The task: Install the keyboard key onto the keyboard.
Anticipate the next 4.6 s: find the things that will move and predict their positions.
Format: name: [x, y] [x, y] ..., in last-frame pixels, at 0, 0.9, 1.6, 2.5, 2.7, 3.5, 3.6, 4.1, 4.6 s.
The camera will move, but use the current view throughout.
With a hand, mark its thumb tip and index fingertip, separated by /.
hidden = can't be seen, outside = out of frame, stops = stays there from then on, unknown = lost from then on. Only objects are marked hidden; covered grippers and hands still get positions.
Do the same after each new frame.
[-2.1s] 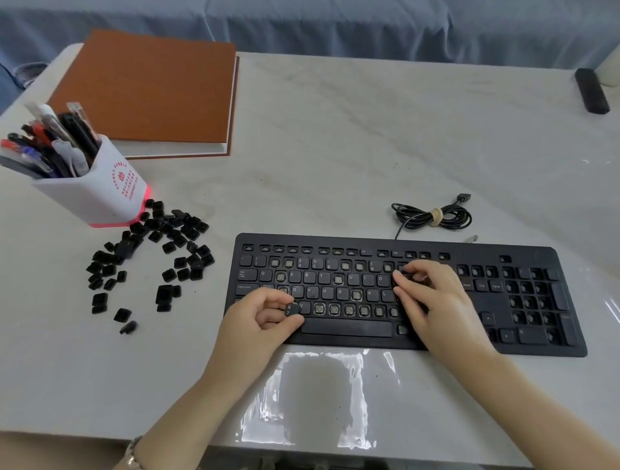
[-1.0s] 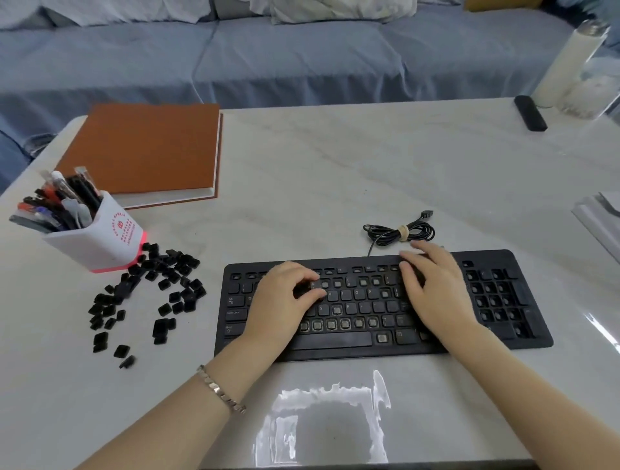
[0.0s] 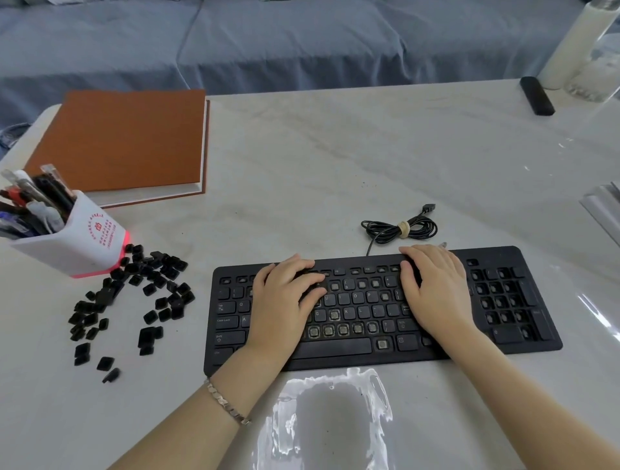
wide black keycap: [146, 336] [146, 336] [146, 336] [146, 336] [139, 334] [103, 322] [103, 324] [150, 328] [228, 326]
black square keycap: [146, 350] [146, 350] [146, 350] hidden hidden hidden hidden [197, 303] [270, 303]
left hand: [324, 285]/[324, 278] [322, 287]/[323, 278] [318, 294]/[319, 281] [219, 309]/[220, 298] [170, 338]/[154, 316] [93, 325]/[103, 313] [94, 327]/[108, 317] [144, 323]/[160, 317] [225, 323]/[235, 310]
right hand: [406, 259]/[402, 250] [406, 260]/[402, 251] [405, 261]/[401, 251] [319, 283]/[308, 278] [245, 289]/[234, 286] [158, 326]/[165, 327] [157, 326]/[161, 324] [218, 295]/[200, 294] [283, 311]/[268, 290]

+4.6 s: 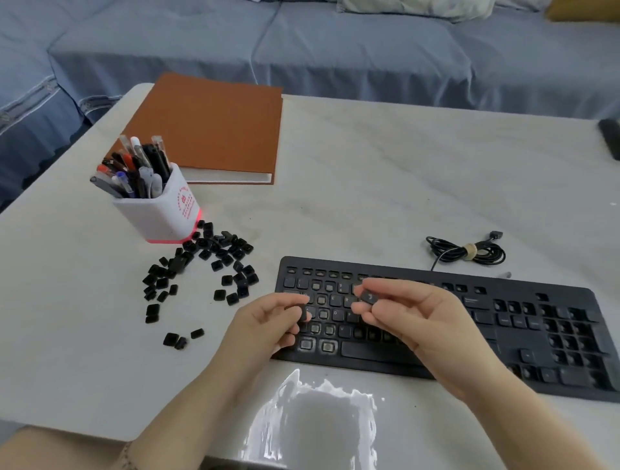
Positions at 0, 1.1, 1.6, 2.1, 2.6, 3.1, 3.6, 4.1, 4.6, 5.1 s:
wide black keycap: [301, 313] [433, 317] [435, 320] [434, 318] [434, 317] [435, 317] [451, 329] [495, 357] [458, 363] [455, 362]
black square keycap: [369, 298] [562, 295] [546, 299] [542, 299] hidden hidden hidden hidden hidden hidden
left hand: [298, 309]/[310, 299] [435, 322]/[448, 309] [434, 324]/[446, 312] [434, 323]/[444, 310] [433, 324]/[441, 310] [433, 326]/[442, 307] [435, 341]/[452, 325] [423, 345]/[418, 315] [412, 346]/[409, 311] [415, 343]/[407, 311]
right hand: [370, 308]/[360, 285] [559, 298]/[556, 284] [546, 301]/[539, 289] [549, 312]/[539, 298] [551, 311]/[538, 294] [551, 313]/[535, 298] [470, 323]/[466, 305] [475, 365]/[482, 344] [450, 371]/[443, 352] [447, 366]/[439, 348]

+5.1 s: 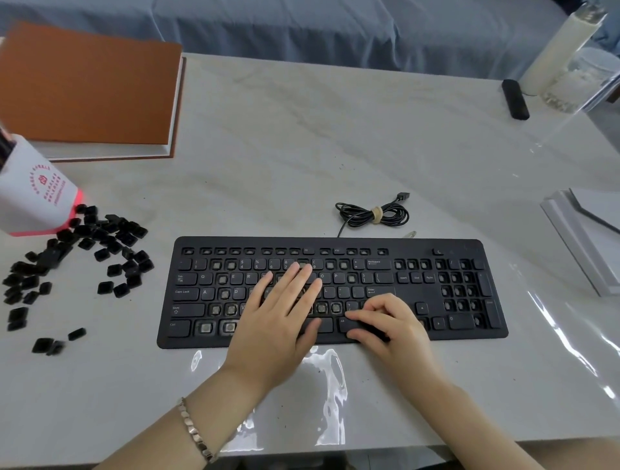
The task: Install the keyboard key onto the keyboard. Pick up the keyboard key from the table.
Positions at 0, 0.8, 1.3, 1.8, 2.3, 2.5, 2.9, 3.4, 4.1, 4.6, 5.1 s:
narrow black keycap: [77, 333] [77, 333] [77, 333] [77, 333] [83, 332] [91, 317] [187, 276] [241, 279] [266, 281] [279, 292] [336, 277]
black square keycap: [43, 345] [43, 345] [43, 345] [43, 345] hidden hidden hidden [160, 289] [200, 292] [229, 301] hidden
black square keycap: [56, 347] [56, 347] [56, 347] [56, 347] [36, 343] hidden hidden hidden hidden hidden hidden
left hand: [316, 310]/[313, 280] [315, 313]/[315, 279] [303, 314]/[310, 289] [86, 349]/[60, 328] [48, 342]/[42, 339] [54, 362]/[42, 352] [90, 316]/[86, 324] [173, 268]/[168, 277] [263, 279]/[266, 288] [273, 288]/[281, 294] [234, 278]/[252, 278]
right hand: [347, 329]/[343, 312] [349, 327]/[347, 314] [344, 319]/[337, 316] [143, 294]/[130, 286] [77, 326]/[87, 317] [85, 318]/[87, 319] [184, 287]/[183, 276] [241, 283]/[239, 272] [259, 284]/[262, 250] [286, 312]/[272, 290] [335, 283]/[333, 275]

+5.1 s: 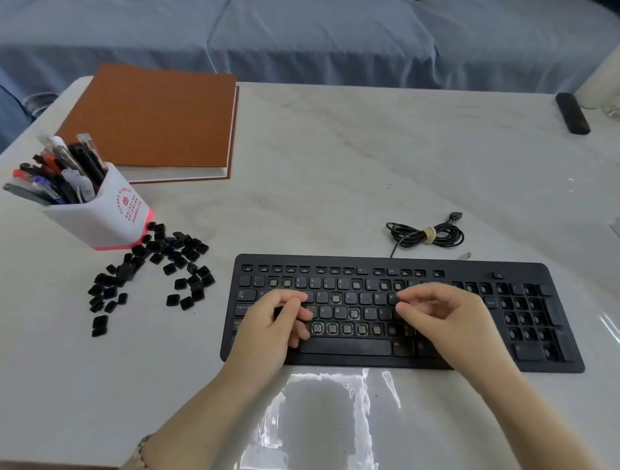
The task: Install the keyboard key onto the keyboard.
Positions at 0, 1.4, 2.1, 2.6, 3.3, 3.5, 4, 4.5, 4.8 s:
narrow black keycap: [395, 299] [347, 266] [348, 269] [348, 269] [348, 270] hidden hidden hidden hidden
black square keycap: hidden [281, 297] [281, 298] [282, 299] [285, 310] [286, 313] [275, 321] [284, 317] [291, 326]
black square keycap: hidden hidden [300, 293] [303, 295] [305, 298] [313, 310] [384, 301] [415, 315] [368, 324]
left hand: [293, 297]/[311, 297] [309, 279]/[307, 290] [317, 290]/[308, 288] [320, 290]/[311, 289] [320, 301]/[314, 293] [326, 317]/[323, 304] [302, 311]/[310, 301] [298, 316]/[294, 299] [306, 330]/[296, 309]
right hand: [394, 305]/[394, 298] [344, 266]/[344, 264] [350, 266]/[346, 265] [349, 266]/[346, 265] [354, 274]/[346, 270] [325, 301]/[327, 292] [384, 308]/[380, 297] [409, 324]/[412, 308] [364, 330]/[360, 319]

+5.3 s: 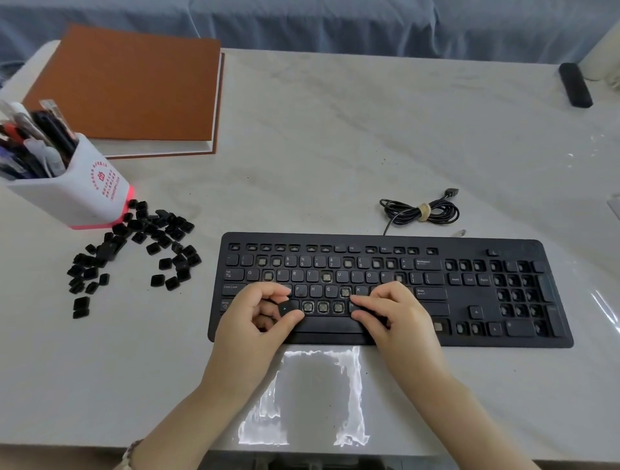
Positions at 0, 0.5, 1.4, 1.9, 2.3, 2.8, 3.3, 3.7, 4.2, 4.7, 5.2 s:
black square keycap: [288, 307] [300, 326] [311, 318] [339, 333] [367, 311] [369, 312] [401, 330] [498, 328] [469, 325] [461, 325] [461, 327]
left hand: [299, 312]/[293, 295] [309, 333]/[308, 326] [322, 329]/[320, 312] [347, 345]/[349, 313] [299, 307]/[290, 273] [297, 304]/[290, 272] [303, 296]/[297, 275] [352, 297]/[344, 268] [349, 295]/[345, 267] [320, 290]/[324, 263] [321, 291]/[324, 264]
right hand: [354, 307]/[349, 296] [360, 324]/[354, 304] [358, 323]/[346, 318] [339, 336]/[341, 332] [363, 321]/[360, 299] [362, 331]/[364, 298] [390, 340]/[396, 318] [489, 340]/[497, 320] [464, 336]/[459, 313] [462, 334]/[454, 320] [460, 333]/[450, 315]

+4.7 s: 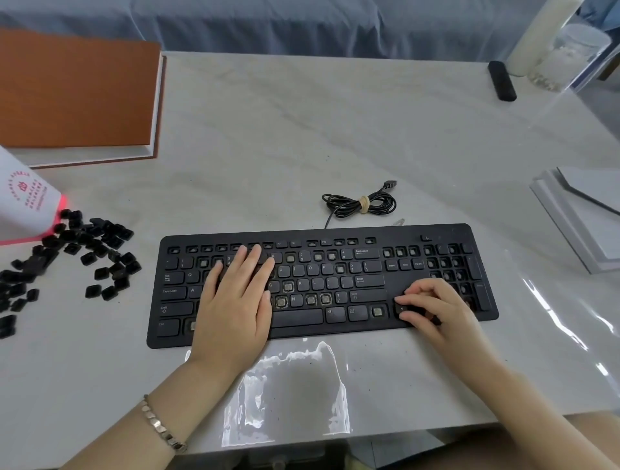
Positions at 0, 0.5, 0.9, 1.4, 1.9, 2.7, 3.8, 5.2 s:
right hand: [400, 316]/[394, 303] [399, 316]/[389, 299] [402, 314]/[392, 301] [399, 323]/[391, 304] [404, 311]/[397, 297] [400, 311]/[396, 299] [401, 268]/[398, 270] [393, 220]/[407, 216]

